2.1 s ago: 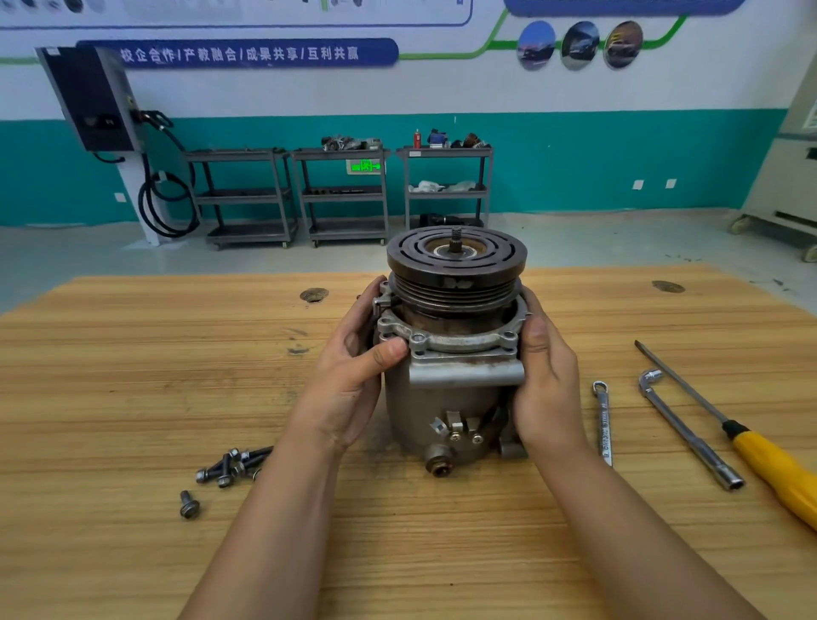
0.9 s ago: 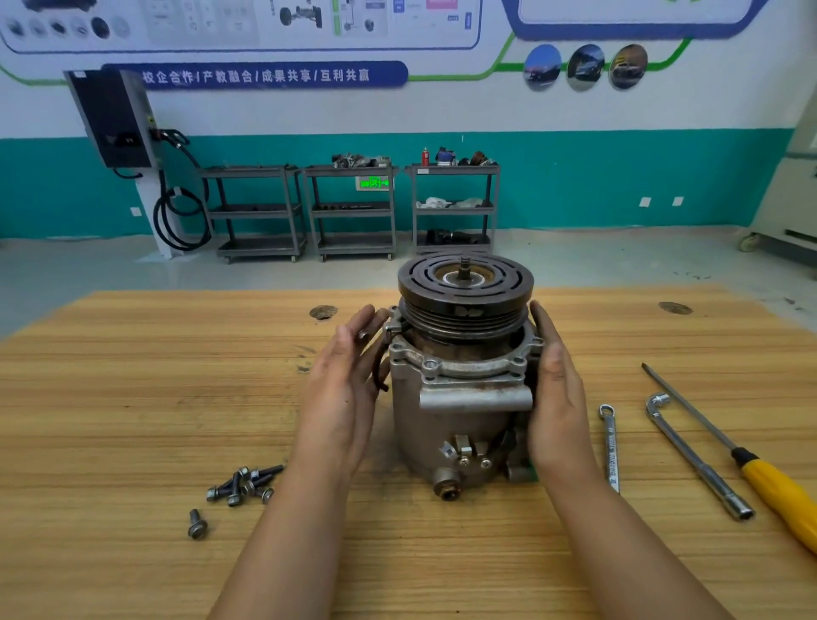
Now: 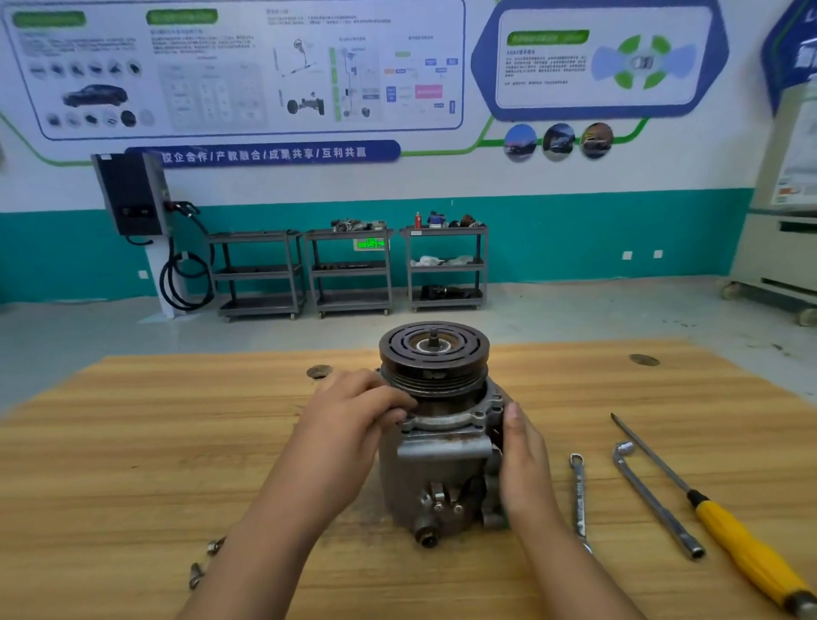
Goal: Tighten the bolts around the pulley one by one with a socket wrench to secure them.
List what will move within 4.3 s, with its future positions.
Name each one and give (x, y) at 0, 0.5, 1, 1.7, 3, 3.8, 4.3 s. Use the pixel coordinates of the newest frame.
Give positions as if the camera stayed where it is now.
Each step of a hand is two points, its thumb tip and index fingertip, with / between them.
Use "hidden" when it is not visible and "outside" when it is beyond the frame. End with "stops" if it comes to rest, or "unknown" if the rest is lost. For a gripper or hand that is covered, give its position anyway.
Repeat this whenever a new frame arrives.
L-shaped chrome socket wrench: (654, 502) (654, 502) (654, 502) (605, 453) (393, 314) (389, 325) (372, 316)
left hand: (397, 407)/(415, 399) (413, 408)/(426, 409) (418, 406)/(414, 403) (421, 419)/(406, 400) (397, 400)/(401, 392) (392, 408)/(401, 395) (391, 305)/(399, 283)
right hand: (509, 402)/(487, 391) (507, 401)/(486, 384) (505, 395)/(486, 389) (609, 467)/(606, 471) (407, 295)/(394, 284) (410, 304)/(389, 302) (394, 322)/(383, 302)

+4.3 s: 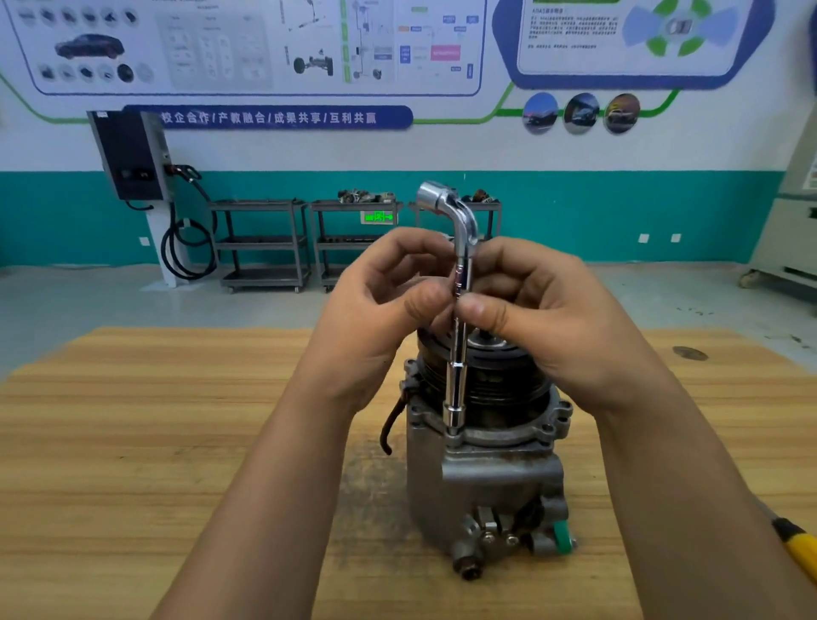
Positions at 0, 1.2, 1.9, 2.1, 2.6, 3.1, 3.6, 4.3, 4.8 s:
L-shaped chrome socket wrench: (461, 304) (467, 317) stops
left hand: (464, 284)/(461, 254) (482, 286)/(495, 286) (466, 289)/(494, 279) (505, 323)/(475, 288) (460, 282)/(500, 290) (468, 296)/(485, 296) (467, 284)/(486, 285) (467, 286)/(487, 278) (466, 278)/(514, 281)
right hand: (452, 307)/(438, 280) (454, 327)/(439, 290) (455, 345)/(437, 325) (447, 343)/(438, 315) (456, 343)/(432, 331) (443, 347)/(430, 317) (450, 340)/(430, 309) (446, 342)/(424, 303) (456, 328)/(433, 314)

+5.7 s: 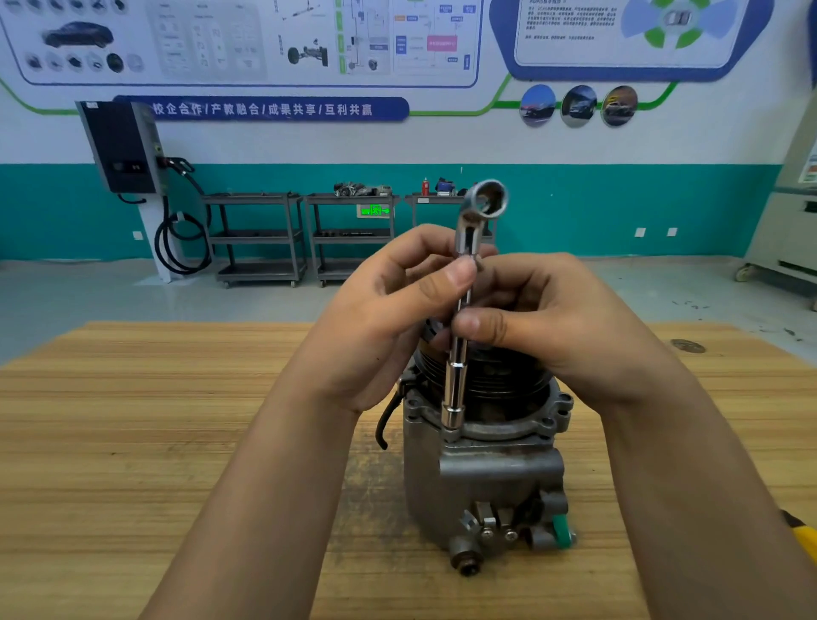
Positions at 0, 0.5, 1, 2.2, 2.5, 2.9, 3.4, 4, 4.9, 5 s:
left hand: (478, 277)/(492, 263) (456, 265)/(498, 273) (467, 278)/(481, 270) (452, 262)/(486, 263) (463, 270)/(487, 273) (451, 259)/(493, 265) (456, 265)/(497, 278) (493, 288)/(486, 275) (476, 232)/(490, 240) (466, 212)/(487, 229)
right hand: (447, 327)/(440, 316) (459, 312)/(430, 290) (447, 321)/(438, 300) (448, 333)/(430, 300) (442, 335)/(434, 298) (453, 323)/(431, 290) (449, 323)/(426, 298) (440, 334)/(433, 306) (444, 328)/(434, 317) (443, 329)/(436, 316)

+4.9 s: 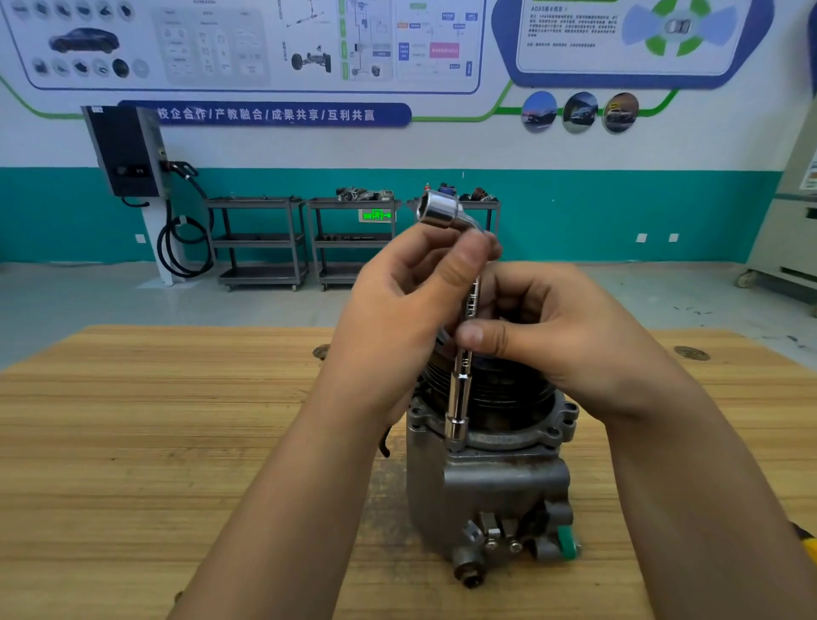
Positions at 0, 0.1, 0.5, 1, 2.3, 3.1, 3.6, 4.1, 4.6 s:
L-shaped chrome socket wrench: (468, 317) (469, 318) (463, 318) (480, 319) (484, 309) (473, 325) (510, 300) (519, 279) (482, 264)
steel flange bolt: hidden hidden hidden hidden hidden (263, 552) (318, 546) (421, 370) (414, 382)
left hand: (483, 241)/(496, 249) (474, 222)/(493, 239) (437, 194)/(514, 265) (510, 206)/(474, 194) (442, 280)/(466, 267) (288, 562)/(286, 527) (332, 541)/(332, 544) (420, 371)/(435, 370) (413, 375)/(430, 366)
right hand: (449, 338)/(439, 326) (449, 338)/(441, 325) (450, 344)/(428, 320) (450, 348)/(436, 339) (462, 320)/(437, 313) (461, 338)/(432, 337) (496, 301)/(473, 301) (497, 280)/(474, 279) (455, 272)/(464, 242)

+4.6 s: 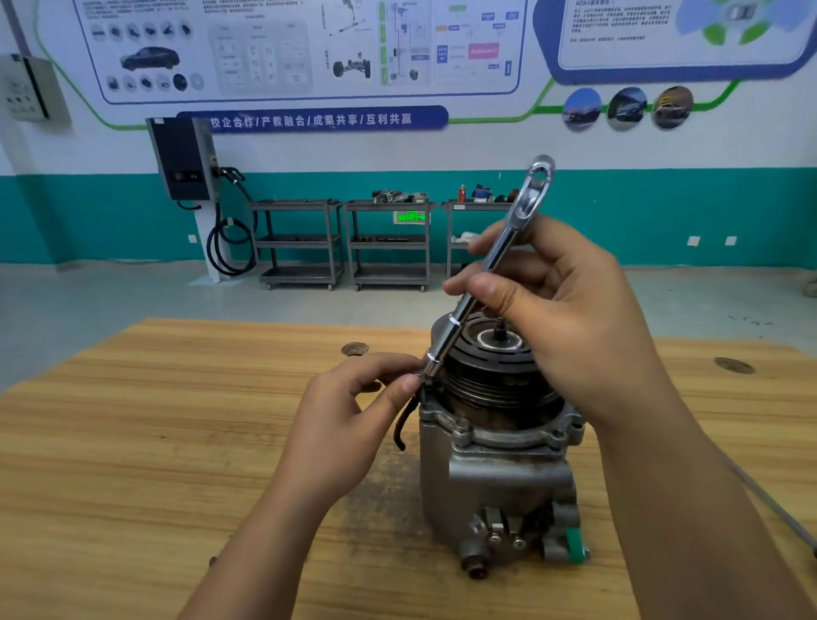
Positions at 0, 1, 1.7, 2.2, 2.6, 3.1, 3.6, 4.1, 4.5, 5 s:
L-shaped chrome socket wrench: (485, 271) (452, 285) (441, 292) (435, 297) stops
steel flange bolt: (423, 380) (422, 393) (426, 404) stops
left hand: (423, 373)/(438, 365) (434, 404)/(440, 394) (434, 407)/(439, 395) (413, 385)/(433, 376) (414, 384)/(429, 371) (431, 385)/(434, 380) (420, 375)/(426, 388) (431, 387)/(434, 389) (418, 374)/(434, 387) (420, 385)/(432, 382)
right hand: (461, 277)/(467, 250) (446, 283)/(434, 249) (430, 288)/(417, 250) (436, 294)/(413, 268) (420, 305)/(409, 289) (399, 308)/(417, 306) (415, 306)/(414, 300) (391, 302)/(417, 309) (424, 306)/(411, 301) (400, 308)/(419, 301)

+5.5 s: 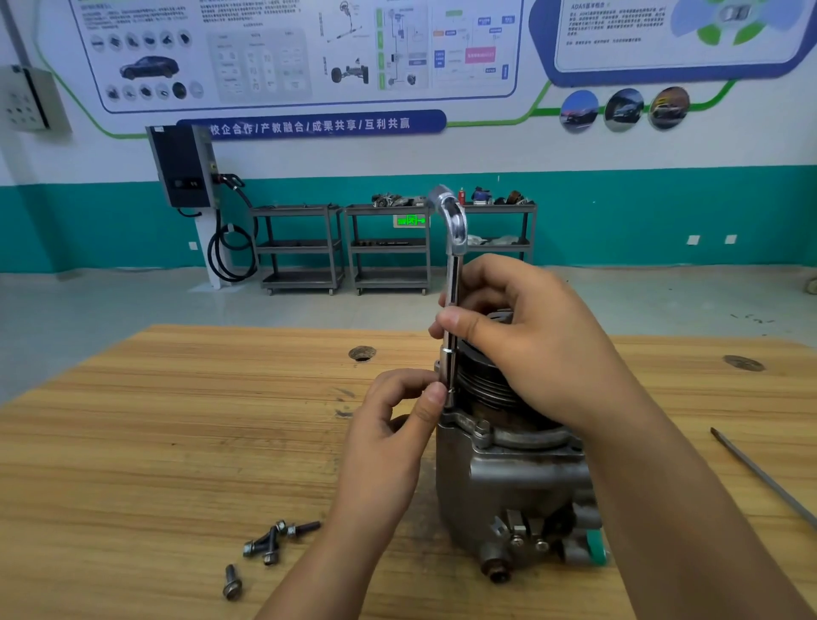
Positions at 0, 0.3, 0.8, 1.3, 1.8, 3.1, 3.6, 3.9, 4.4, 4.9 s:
right hand: (428, 308)/(437, 301) (420, 310)/(439, 303) (426, 313)/(438, 309) (444, 304)/(429, 302) (414, 310)/(444, 313) (435, 318)/(426, 305) (434, 319)/(427, 314) (434, 317)/(428, 304) (426, 318)/(435, 313) (424, 319)/(437, 304)

